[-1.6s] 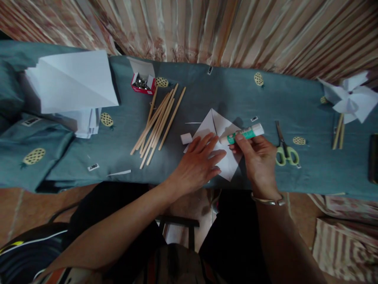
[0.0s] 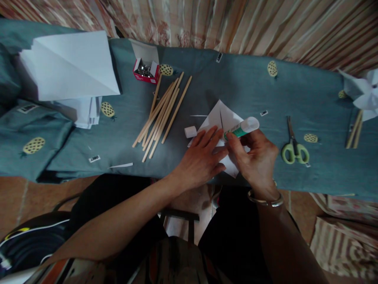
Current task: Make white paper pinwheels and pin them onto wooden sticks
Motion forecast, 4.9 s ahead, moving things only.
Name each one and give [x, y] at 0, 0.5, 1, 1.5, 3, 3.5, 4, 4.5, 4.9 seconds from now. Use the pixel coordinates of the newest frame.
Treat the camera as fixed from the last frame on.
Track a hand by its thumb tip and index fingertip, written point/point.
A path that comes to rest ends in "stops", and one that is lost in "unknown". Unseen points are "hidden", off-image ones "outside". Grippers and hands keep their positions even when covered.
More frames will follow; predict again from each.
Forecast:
green and white glue stick: [241, 129] [241, 135] [242, 140] [246, 140] [245, 134] [277, 135] [252, 144] [237, 146] [234, 147]
white glue stick cap: [191, 132] [191, 132] [191, 132] [191, 132] [191, 132] [191, 132] [194, 138] [201, 145] [204, 147]
left hand: [223, 167]/[228, 150] [223, 167]/[228, 150] [224, 169]/[227, 151] [223, 169]/[228, 150] [223, 168]/[231, 151] [223, 162]/[232, 138] [194, 144]/[200, 133] [204, 152]/[207, 139] [205, 154]/[209, 140]
right hand: [229, 135]/[232, 138] [228, 140]/[231, 139] [229, 146]/[231, 139] [232, 145]/[234, 138] [231, 140]/[233, 138] [273, 133]/[266, 134] [265, 139]/[251, 141] [245, 144]/[240, 145] [242, 145]/[236, 145]

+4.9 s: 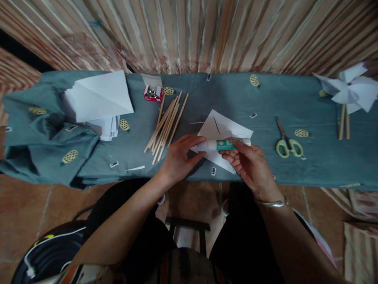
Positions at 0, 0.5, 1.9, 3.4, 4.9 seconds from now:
green and white glue stick: [227, 144] [221, 147] [142, 123] stops
white glue stick cap: [202, 146] [203, 149] [130, 133] stops
left hand: [204, 153]/[206, 141] [206, 155]/[208, 145] [215, 170]/[220, 161] [219, 162]/[225, 153] [218, 159]/[221, 156]
right hand: [233, 142]/[229, 143] [228, 143]/[222, 145] [242, 155]/[233, 150] [230, 150]/[227, 151] [230, 148]/[223, 145]

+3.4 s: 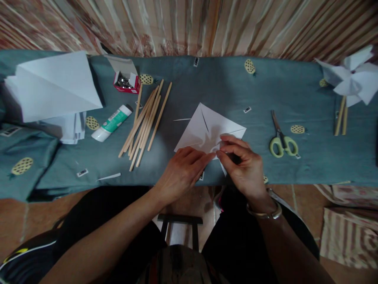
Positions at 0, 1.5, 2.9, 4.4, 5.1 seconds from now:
white paper square pinwheel: [210, 138] [210, 138] [212, 140] [209, 151] [207, 151]
left hand: [207, 167]/[213, 156] [206, 162]/[210, 158] [204, 162]/[207, 159] [203, 179]/[204, 175] [205, 183]/[203, 175]
right hand: [219, 152]/[216, 154] [219, 151]/[212, 146] [234, 125]/[233, 115] [228, 167]/[218, 158] [219, 174]/[214, 170]

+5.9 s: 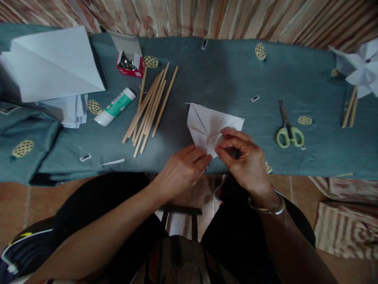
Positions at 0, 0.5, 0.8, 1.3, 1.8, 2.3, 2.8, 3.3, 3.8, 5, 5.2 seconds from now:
left hand: [207, 165]/[211, 160] [207, 165]/[211, 159] [207, 165]/[210, 160] [207, 164]/[209, 162] [208, 163]/[209, 161] [206, 164]/[207, 160] [193, 149]/[199, 147] [209, 168]/[211, 157] [208, 170]/[211, 164] stops
right hand: [218, 148]/[217, 149] [218, 148]/[215, 149] [218, 150]/[208, 141] [217, 151]/[202, 139] [216, 150]/[203, 141] [231, 125]/[228, 109] [236, 130]/[235, 125] [231, 154]/[235, 143] [242, 158]/[229, 149] [214, 149]/[213, 149] [215, 149]/[213, 150]

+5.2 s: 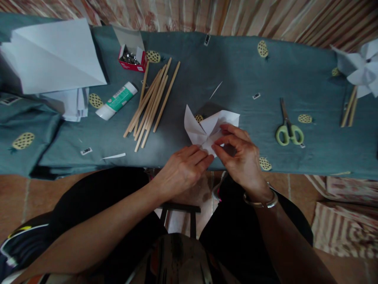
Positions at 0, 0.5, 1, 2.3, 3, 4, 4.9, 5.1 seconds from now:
white paper square pinwheel: [209, 137] [208, 137] [207, 137] [212, 134] [213, 140] [215, 141] [213, 140] [213, 139]
left hand: [205, 166]/[212, 160] [205, 166]/[212, 159] [207, 165]/[210, 160] [206, 160]/[209, 155] [215, 173]/[215, 165] [203, 167]/[206, 163] [204, 164]/[204, 163] [203, 164]/[212, 156]
right hand: [216, 146]/[214, 146] [216, 145]/[213, 145] [216, 148]/[203, 139] [230, 122]/[227, 105] [240, 148]/[244, 138] [246, 152]/[230, 145] [229, 159]/[224, 157] [226, 152]/[221, 151]

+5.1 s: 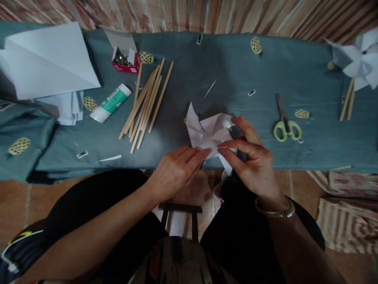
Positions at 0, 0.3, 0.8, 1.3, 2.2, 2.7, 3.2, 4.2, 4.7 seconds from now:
left hand: [200, 163]/[209, 155] [200, 163]/[211, 156] [202, 163]/[210, 158] [202, 164]/[210, 159] [203, 162]/[210, 159] [203, 162]/[210, 159] [202, 162]/[210, 160] [179, 137]/[182, 126] [188, 135]/[184, 123]
right hand: [222, 150]/[217, 150] [217, 147]/[212, 142] [217, 148]/[208, 139] [215, 150]/[205, 141] [214, 150]/[205, 142] [215, 149]/[204, 138] [216, 149]/[203, 135] [210, 156]/[202, 140] [215, 148]/[205, 141]

